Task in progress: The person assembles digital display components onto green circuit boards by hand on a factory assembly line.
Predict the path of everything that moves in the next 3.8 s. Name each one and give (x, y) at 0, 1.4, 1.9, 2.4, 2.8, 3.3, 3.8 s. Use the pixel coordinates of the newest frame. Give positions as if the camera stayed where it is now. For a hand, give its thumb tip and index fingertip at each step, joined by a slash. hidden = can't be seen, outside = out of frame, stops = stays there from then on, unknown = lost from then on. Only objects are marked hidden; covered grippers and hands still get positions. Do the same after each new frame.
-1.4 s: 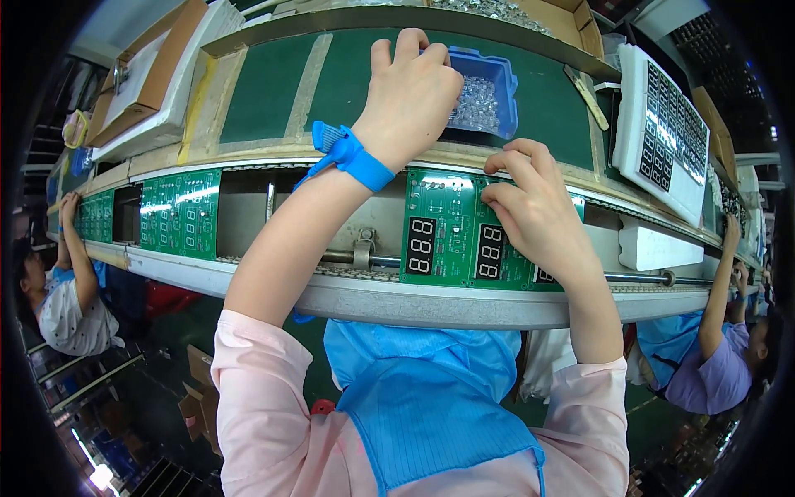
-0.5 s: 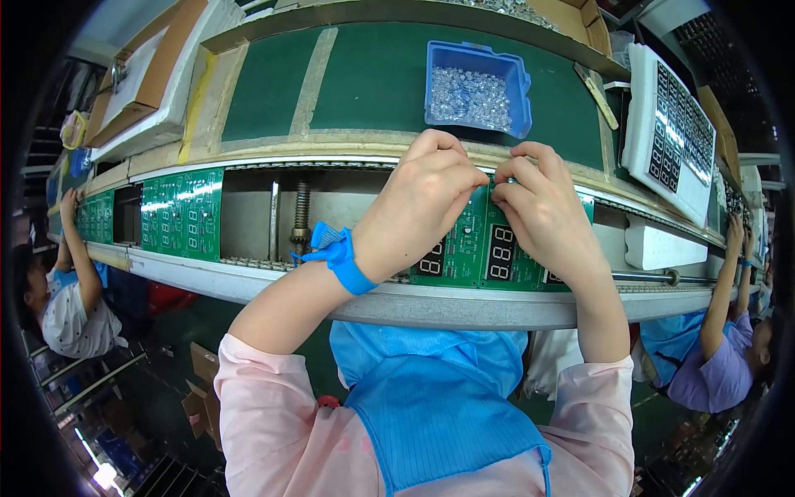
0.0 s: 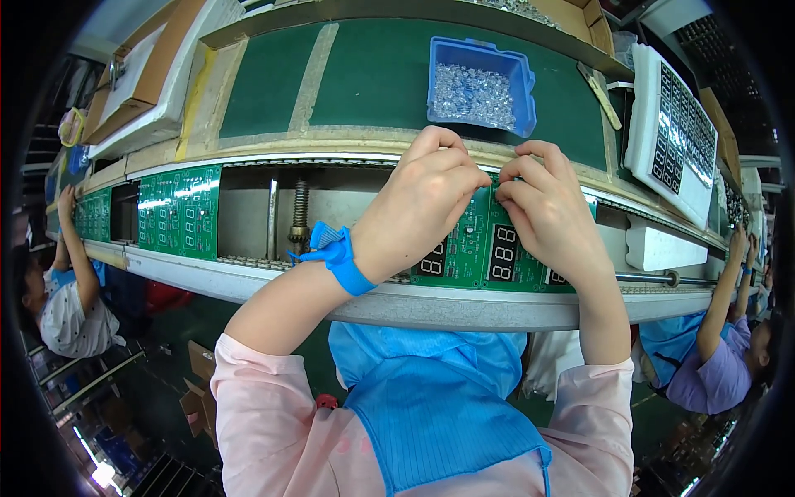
small clear LED: (491, 183) (479, 196) (485, 212) stops
left hand: (470, 192)/(483, 181) (465, 200)/(474, 186) (469, 209)/(485, 204) (460, 212)/(479, 211) (463, 216)/(483, 213) (464, 215)/(481, 207) (464, 215)/(481, 207)
right hand: (511, 203)/(510, 195) (475, 96)/(471, 93) (539, 132)/(541, 125) (550, 149)/(549, 138) stops

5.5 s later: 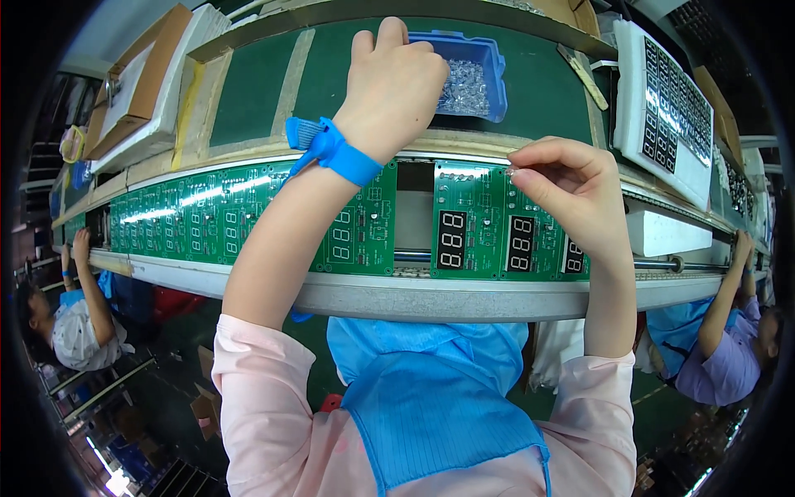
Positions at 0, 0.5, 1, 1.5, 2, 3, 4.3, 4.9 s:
small clear LED: (511, 168) (498, 196) (478, 196) (479, 202) (473, 200) (474, 202) hidden hidden
small clear LED: hidden hidden hidden (461, 186) (457, 183) (467, 203) (444, 206) (449, 207)
left hand: (426, 84)/(430, 70) (447, 80)/(450, 70) (439, 173)/(450, 161) (435, 190)/(445, 180) (439, 188)/(447, 178) (450, 208)/(462, 199) (428, 210)/(437, 207) (434, 209)/(449, 200)
right hand: (517, 176)/(509, 167) (512, 201)/(505, 193) (495, 202)/(488, 187) (493, 207)/(486, 193) (489, 203)/(481, 189) (490, 203)/(481, 185) (507, 175)/(518, 168) (506, 176)/(517, 168)

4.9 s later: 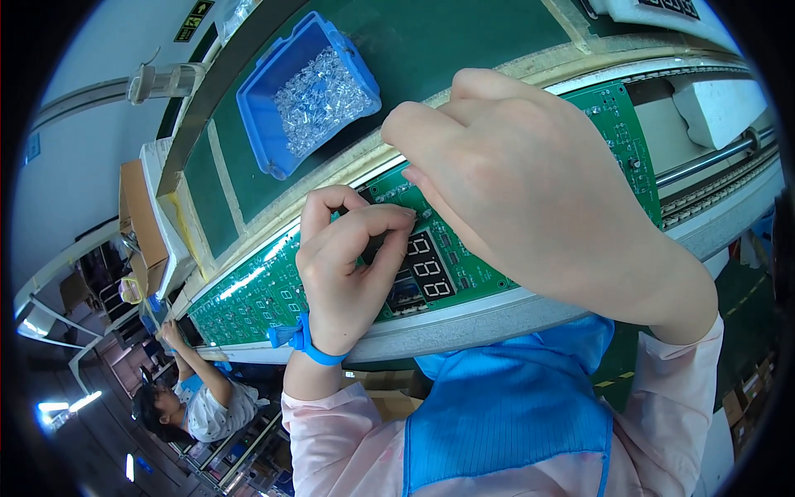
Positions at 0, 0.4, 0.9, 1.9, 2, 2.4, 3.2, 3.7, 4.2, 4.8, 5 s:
green circuit board panel with three black digit displays: (512, 205) (512, 205) (512, 205) (586, 200) (628, 183) (726, 127) hidden hidden hidden hidden hidden
green circuit board panel without displays: (294, 276) (294, 276) (294, 276) (355, 205) (352, 207) (407, 186) (606, 177) (606, 177) (606, 177) (586, 171) (552, 180)
green circuit board panel without displays: (226, 312) (226, 312) (226, 312) (258, 269) (257, 269) (281, 258) (333, 275) stops
green circuit board panel without displays: (195, 335) (195, 335) (195, 335) (211, 313) (211, 312) (222, 304) (237, 310) stops
left hand: (401, 231)/(404, 220) (401, 235)/(401, 214) (345, 208)/(331, 182) (213, 313)/(215, 321) (218, 315)/(216, 320) (225, 309)/(233, 317) (286, 301)/(250, 284) (343, 81)/(347, 80) (301, 95)/(311, 85) (503, 272)/(511, 256) (477, 281)/(485, 266)
right hand: (434, 170)/(434, 155) (433, 173)/(424, 157) (434, 170)/(405, 127) (530, 210)/(508, 136) (562, 197)/(559, 117) (680, 146)/(709, 91) (718, 150)/(727, 127) (409, 32)/(377, 15) (350, 56)/(353, 54) (521, 14)/(485, 4) (663, 99)/(645, 83)

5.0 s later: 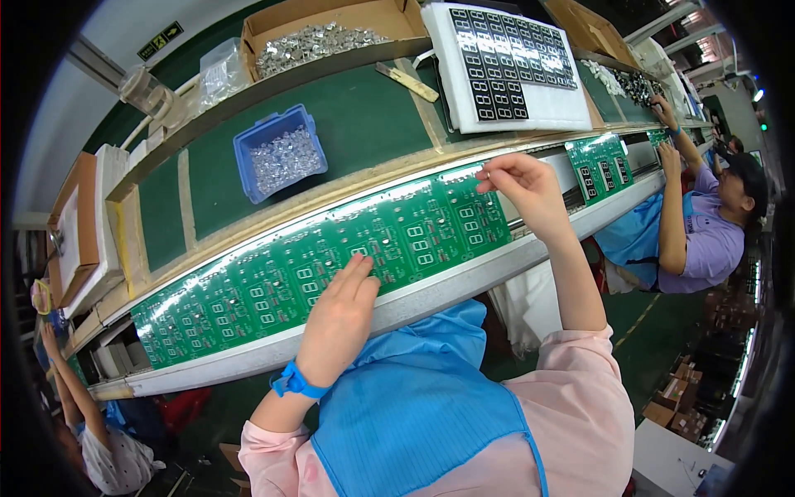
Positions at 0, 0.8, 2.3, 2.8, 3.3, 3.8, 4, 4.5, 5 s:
small clear LED: (482, 180) (473, 193) (467, 189) (469, 183) (481, 168) (483, 165) (483, 164) (479, 166) (451, 210)
small clear LED: hidden (467, 216) (453, 202) (450, 204) (445, 206) (450, 206) hidden hidden hidden
left hand: (368, 297)/(373, 285) (455, 229)/(463, 215) (444, 209)/(450, 198) (440, 211)/(444, 201) (438, 214)/(439, 214) (440, 211)/(448, 205) (447, 211)/(454, 201) (452, 217)/(457, 184) (376, 284)/(337, 212)
right hand: (488, 173)/(478, 166) (478, 195)/(474, 185) (473, 196)/(472, 181) (475, 191)/(474, 178) (486, 174)/(485, 166) (489, 169)/(489, 164) (491, 169)/(489, 161) (485, 172)/(483, 161) (461, 214)/(460, 204)

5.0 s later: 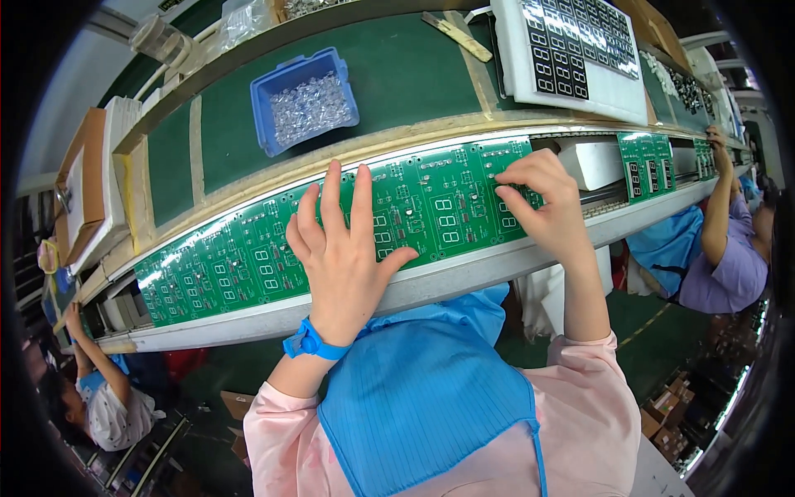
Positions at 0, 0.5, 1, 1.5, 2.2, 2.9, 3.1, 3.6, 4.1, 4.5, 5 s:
small clear LED: (496, 184) (412, 186) (444, 188) (451, 211) (432, 186) (425, 187) (428, 192) hidden hidden hidden hidden
small clear LED: hidden hidden hidden hidden (379, 173) (383, 175) (377, 175) (374, 171) (390, 183) (429, 185) (424, 190)
left hand: (402, 252)/(369, 169) (352, 188)/(322, 122) (298, 112)/(304, 108) (311, 111)/(315, 104) (369, 185)/(371, 172) (372, 186)/(374, 174) (366, 186)/(368, 173) (368, 183)/(367, 170) (384, 193)/(383, 180) (419, 193)/(422, 180) (416, 198)/(421, 186)
right hand: (505, 189)/(506, 179) (426, 191)/(424, 183) (448, 198)/(442, 189) (462, 217)/(446, 211) (441, 192)/(435, 180) (436, 191)/(433, 182) (442, 191)/(440, 183) (345, 88)/(347, 84) (331, 86)/(326, 79) (383, 78)/(374, 67) (525, 198)/(521, 185)

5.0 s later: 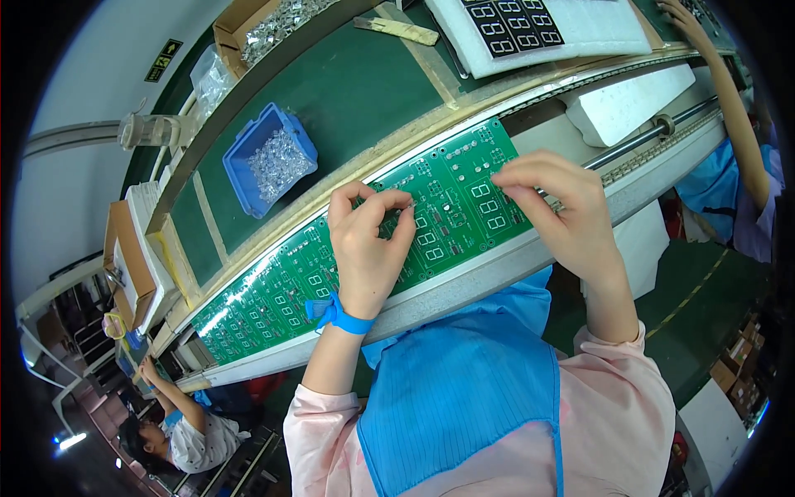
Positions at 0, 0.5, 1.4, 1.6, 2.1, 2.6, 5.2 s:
small clear LED: (494, 183) (497, 216) (494, 224) (492, 230) (468, 233) (449, 217) (432, 191)
left hand: (406, 213)/(405, 202) (401, 211)/(400, 201) (407, 205)/(409, 192) (414, 205)/(416, 185) (283, 163)/(272, 147) (280, 159)/(274, 151) (329, 234)/(325, 226)
right hand: (511, 189)/(501, 177) (512, 222)/(504, 213) (502, 228)/(495, 216) (500, 234)/(495, 218) (479, 240)/(472, 231) (460, 221)/(452, 218) (447, 186)/(437, 182)

